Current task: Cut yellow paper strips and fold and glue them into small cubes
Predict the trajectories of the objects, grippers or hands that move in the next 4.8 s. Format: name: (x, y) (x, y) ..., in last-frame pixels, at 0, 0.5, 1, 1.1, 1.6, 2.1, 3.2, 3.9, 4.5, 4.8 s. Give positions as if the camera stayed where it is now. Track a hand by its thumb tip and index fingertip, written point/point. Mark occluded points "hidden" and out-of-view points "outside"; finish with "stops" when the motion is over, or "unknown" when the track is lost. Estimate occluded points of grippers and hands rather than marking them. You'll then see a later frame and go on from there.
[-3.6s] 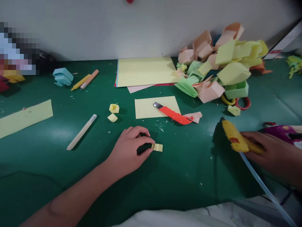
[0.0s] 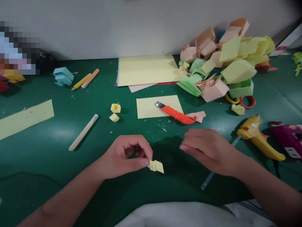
small creased yellow paper strip: (156, 166) (127, 123) (146, 134) (149, 138) (157, 149) (159, 144) (164, 131) (162, 140) (160, 147) (160, 148)
small folded yellow paper cube: (114, 118) (114, 118) (114, 118) (114, 118) (114, 118) (114, 118) (136, 128) (155, 153) stops
left hand: (149, 161)/(149, 160) (123, 126)/(117, 120) (139, 135)/(137, 130) (141, 138)/(140, 133) (149, 146)/(148, 143) (136, 132)/(137, 126) (138, 131)/(139, 125) (157, 156)/(155, 140) stops

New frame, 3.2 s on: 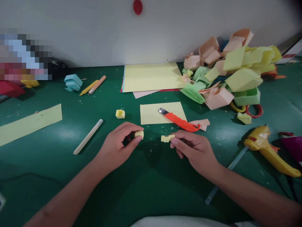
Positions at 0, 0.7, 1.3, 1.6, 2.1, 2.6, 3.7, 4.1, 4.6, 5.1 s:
small creased yellow paper strip: (167, 138) (166, 148) (163, 155) (163, 156) (163, 162) (162, 163) (166, 164) (166, 163) stops
small folded yellow paper cube: (139, 134) (158, 161) (158, 159) (158, 160) (156, 160) (156, 160) (161, 163) (162, 160) stops
left hand: (141, 137)/(143, 131) (160, 164)/(159, 148) (161, 163)/(157, 146) (161, 164)/(157, 146) (159, 165)/(157, 146) (159, 165)/(157, 146) (151, 165)/(166, 159) (154, 166)/(166, 163) (155, 172)/(167, 159) (158, 170)/(161, 154)
right hand: (173, 139)/(171, 145) (175, 148)/(168, 146) (170, 154)/(163, 155) (172, 158)/(163, 157) (172, 160)/(161, 160) (170, 168)/(162, 160) (164, 170)/(156, 146) (163, 169)/(156, 154) (163, 167)/(158, 155) (163, 166)/(159, 156)

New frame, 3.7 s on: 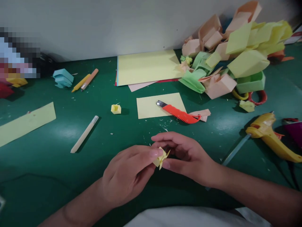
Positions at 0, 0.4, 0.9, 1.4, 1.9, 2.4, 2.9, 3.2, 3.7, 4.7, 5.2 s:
small creased yellow paper strip: (164, 159) (164, 158) (163, 158) (163, 156) (164, 155) (164, 155) (165, 156) (161, 152) hidden hidden hidden
small folded yellow paper cube: (159, 158) (160, 155) (159, 157) (158, 155) (158, 156) (159, 156) (159, 156) (155, 152) (126, 120) (123, 117) (123, 117)
left hand: (149, 160)/(164, 153) (152, 162)/(164, 158) (153, 167)/(165, 154) (156, 165)/(158, 149) (154, 162)/(155, 150) (154, 167)/(154, 145) (154, 164)/(155, 143) (147, 157)/(154, 143) (120, 125)/(129, 115) (102, 130)/(105, 130) unknown
right hand: (162, 165)/(153, 141) (161, 164)/(153, 149) (161, 162)/(156, 150) (161, 161)/(157, 150) (162, 159)/(155, 151) (161, 159)/(156, 149) (162, 161)/(157, 150) (164, 158)/(156, 139) (164, 155)/(153, 143) (160, 158)/(153, 156) (162, 159)/(155, 154)

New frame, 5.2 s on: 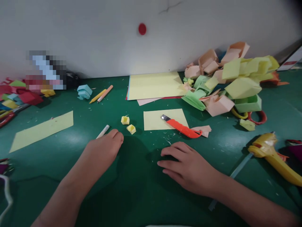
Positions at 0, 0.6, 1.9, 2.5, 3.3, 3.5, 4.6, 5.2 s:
yellow hot glue gun: (270, 152) (270, 152) (270, 152) (270, 152) (270, 152) (270, 152) (271, 152) outside

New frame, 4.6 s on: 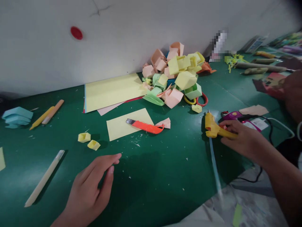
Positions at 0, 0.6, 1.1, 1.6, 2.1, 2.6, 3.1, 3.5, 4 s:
yellow hot glue gun: (215, 128) (238, 120) (184, 138) (183, 123) (179, 120) (179, 118) (178, 116) (178, 118) (177, 143)
small open yellow paper cube: (84, 137) (84, 137) (84, 137) (84, 137) (84, 137) (81, 140) (104, 152) (70, 165) (73, 166)
left hand: (113, 168)/(120, 155) (114, 169)/(122, 158) (109, 172)/(120, 160) (109, 174)/(122, 166) (83, 154)/(86, 144) (79, 146)/(81, 144) (101, 158)/(104, 157) (87, 160)/(88, 155) (118, 156)/(121, 144)
right hand: (221, 138)/(221, 125) (231, 132)/(220, 123) (185, 147)/(173, 139) (183, 134)/(170, 132) (180, 132)/(168, 129) (181, 129)/(169, 126) (179, 127)/(168, 125) (178, 128)/(168, 127) (174, 150)/(166, 141)

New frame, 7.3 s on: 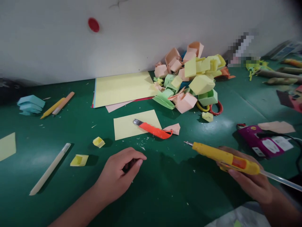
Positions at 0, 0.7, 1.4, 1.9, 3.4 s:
yellow hot glue gun: (226, 159) (199, 167) (200, 167) (201, 165) (223, 147)
left hand: (139, 159)/(145, 161) (156, 164)/(166, 154) (155, 164)/(166, 151) (156, 165)/(168, 151) (156, 168)/(167, 164)
right hand: (228, 168)/(219, 156) (207, 174)/(194, 159) (207, 174)/(194, 161) (208, 172)/(194, 158) (233, 146)/(234, 148)

